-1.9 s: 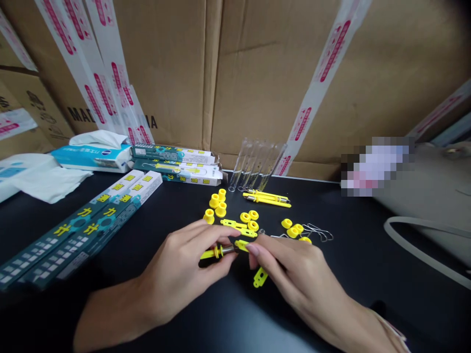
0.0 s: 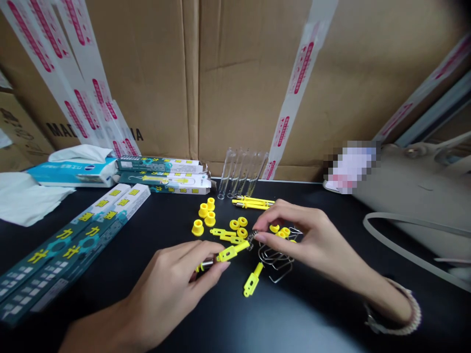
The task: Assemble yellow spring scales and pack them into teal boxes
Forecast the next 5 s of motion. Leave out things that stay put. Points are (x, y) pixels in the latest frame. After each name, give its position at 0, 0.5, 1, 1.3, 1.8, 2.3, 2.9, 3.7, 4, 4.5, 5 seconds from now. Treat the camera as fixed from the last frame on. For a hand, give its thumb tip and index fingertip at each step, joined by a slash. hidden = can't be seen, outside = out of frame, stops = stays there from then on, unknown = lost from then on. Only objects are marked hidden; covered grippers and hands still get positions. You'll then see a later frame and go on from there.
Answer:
yellow spring rod with slotted tab and hook: (211, 261) (211, 263) (211, 266) (210, 267) (210, 269) (201, 261) (203, 267) (206, 262) (206, 257) (202, 257) (204, 248)
clear plastic tube: (258, 175) (258, 175) (258, 175) (258, 175) (259, 174) (261, 176) (284, 167) (247, 207) (252, 206) (256, 216) (241, 215)
small metal coil spring: (252, 236) (245, 241) (247, 245) (244, 242) (248, 244) hidden hidden hidden hidden hidden hidden
left hand: (222, 259)/(225, 258) (223, 262)/(225, 261) (224, 264)/(226, 262) (223, 262)/(225, 259) (224, 267)/(226, 264) (218, 254)/(221, 258) (215, 264)/(226, 267) (227, 273)/(187, 243) (188, 223)/(184, 231) (183, 218)/(183, 239) (177, 215)/(182, 235)
right hand: (254, 236)/(257, 236) (244, 244)/(245, 242) (240, 251)/(238, 240) (262, 196)/(266, 192) (250, 185)/(252, 185) (252, 189)/(254, 187) (265, 187)/(260, 175) (235, 233)/(230, 220) (238, 224)/(233, 214) (235, 232)/(234, 226) (222, 233)/(220, 223)

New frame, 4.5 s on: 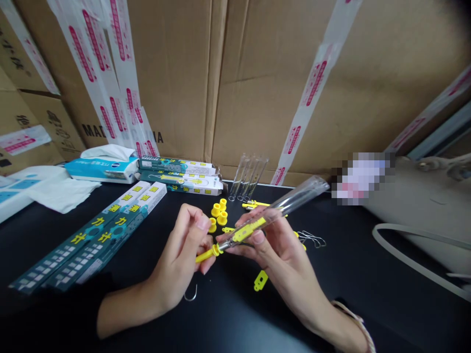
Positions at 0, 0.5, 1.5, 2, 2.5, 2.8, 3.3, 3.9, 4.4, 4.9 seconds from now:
yellow spring rod with slotted tab and hook: (222, 247) (221, 241) (224, 235) (251, 212) (257, 208) (255, 208) (250, 213) (255, 215) (243, 227) (239, 233)
clear plastic tube: (274, 213) (258, 212) (239, 222) (267, 197) (267, 197) (253, 208) (249, 212) (259, 206) (248, 218) (243, 227)
left hand: (206, 212)/(203, 231) (198, 210)/(201, 228) (201, 210)/(205, 229) (225, 224)/(226, 223) (238, 248)/(233, 230) (242, 256)/(231, 228) (236, 253)/(233, 234) (240, 266)/(238, 234) (226, 247)/(235, 234) (240, 251)/(244, 228)
right hand: (253, 226)/(251, 221) (241, 227)/(238, 219) (224, 239)/(220, 225) (255, 209)/(253, 198) (258, 209)/(252, 201) (246, 221)/(238, 211) (241, 232)/(234, 223) (249, 227)/(240, 214) (236, 242)/(224, 230) (236, 250)/(221, 246)

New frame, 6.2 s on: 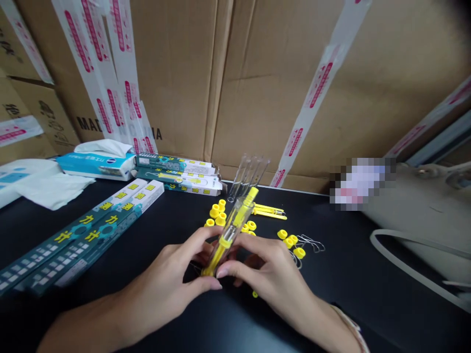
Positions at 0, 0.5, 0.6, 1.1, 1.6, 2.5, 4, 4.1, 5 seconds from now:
yellow spring rod with slotted tab and hook: (226, 239) (209, 234) (206, 230) (213, 233) (222, 241) (224, 247) (229, 260) (229, 259) (231, 255)
clear plastic tube: (230, 232) (212, 228) (209, 224) (215, 231) (223, 240) (224, 247) (229, 260) stops
yellow flanged end cap: (221, 220) (222, 218) (222, 218) (280, 213) (283, 216) (275, 221) (272, 228) (274, 226) (279, 222)
left hand: (220, 281)/(227, 236) (203, 267)/(210, 236) (200, 263)/(207, 231) (198, 260)/(203, 245) (198, 265)/(213, 238) (191, 273)/(212, 245) (185, 305)/(226, 294) unknown
right hand: (214, 268)/(214, 260) (220, 224)/(227, 214) (218, 222)/(224, 214) (275, 216)/(276, 211) (275, 220)/(274, 212) (266, 228)/(266, 218) (265, 239)/(265, 223) (268, 236)/(268, 221) (274, 233)/(272, 222)

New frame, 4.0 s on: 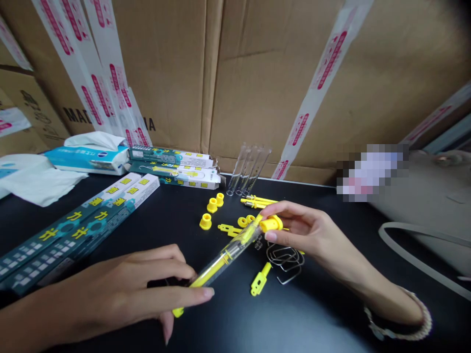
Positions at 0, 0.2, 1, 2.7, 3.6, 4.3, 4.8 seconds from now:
yellow flanged end cap: (271, 225) (273, 222) (279, 218) (269, 223) stops
right hand: (263, 236)/(263, 218) (266, 233)/(266, 216) (272, 230)/(272, 217) (275, 225)/(266, 214) (273, 225)/(269, 215) (270, 222)/(264, 216) (273, 225)/(267, 215)

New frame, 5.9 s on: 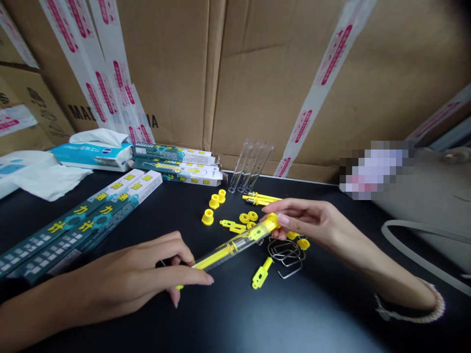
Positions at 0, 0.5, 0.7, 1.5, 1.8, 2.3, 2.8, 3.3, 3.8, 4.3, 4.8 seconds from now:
yellow spring rod with slotted tab and hook: (230, 248) (231, 250) (231, 251) (231, 250) (230, 248) (231, 236) (215, 235) (200, 247) (194, 237) (195, 241) (196, 245)
clear plastic tube: (227, 250) (228, 252) (227, 253) (224, 254) (222, 253) (225, 239) (211, 236) (198, 248) (194, 237) (195, 241) (196, 245)
yellow flanged end cap: (271, 223) (269, 226) (269, 227) (264, 229) (260, 230) (269, 219) (256, 228) (243, 237) (235, 223) (235, 229) (238, 234)
yellow round nut: hidden hidden hidden hidden hidden hidden hidden hidden hidden (285, 226) (258, 229)
left hand: (165, 263)/(214, 281) (159, 267)/(212, 284) (160, 268)/(213, 284) (173, 275)/(205, 290) (174, 274)/(201, 291) (182, 257)/(202, 238) (186, 242)/(201, 232) (203, 255)/(204, 243) (203, 233)/(202, 233) (197, 236)/(201, 237) (201, 248)/(203, 240)
right hand: (274, 218)/(263, 212) (271, 226)/(264, 219) (271, 230)/(266, 221) (267, 232)/(261, 220) (262, 233)/(256, 221) (265, 226)/(261, 212) (253, 238)/(256, 223) (240, 249)/(243, 229) (251, 251)/(250, 192) (278, 224)/(277, 222) (258, 237)/(254, 229)

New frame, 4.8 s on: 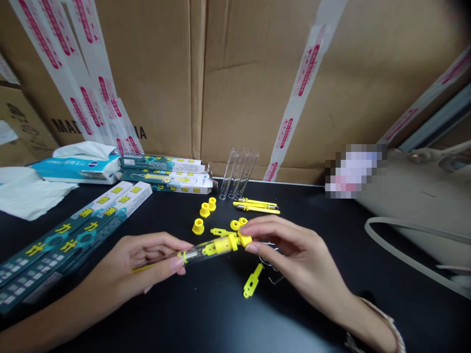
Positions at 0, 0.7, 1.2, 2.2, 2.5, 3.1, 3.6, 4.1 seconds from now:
clear plastic tube: (185, 258) (186, 264) (189, 256) (188, 260) (187, 260) (185, 259) (182, 263) (173, 266)
yellow flanged end cap: (227, 243) (231, 253) (232, 246) (230, 243) (230, 233) (229, 229) (229, 229) (224, 235)
yellow round nut: (245, 238) (243, 250) (245, 242) (244, 238) (242, 225) (241, 222) (241, 224) (240, 226)
left hand: (189, 261)/(193, 252) (190, 268)/(196, 260) (197, 261)/(201, 254) (185, 239)/(196, 254) (178, 234)/(195, 252) (168, 220)/(200, 248) (154, 224)/(203, 241) (132, 226)/(178, 264)
right hand: (245, 246)/(241, 238) (243, 247)/(237, 246) (252, 248)/(245, 251) (237, 247)/(240, 223) (238, 236)/(234, 215) (239, 225)/(232, 217) (239, 224)/(230, 220) (236, 233)/(230, 216)

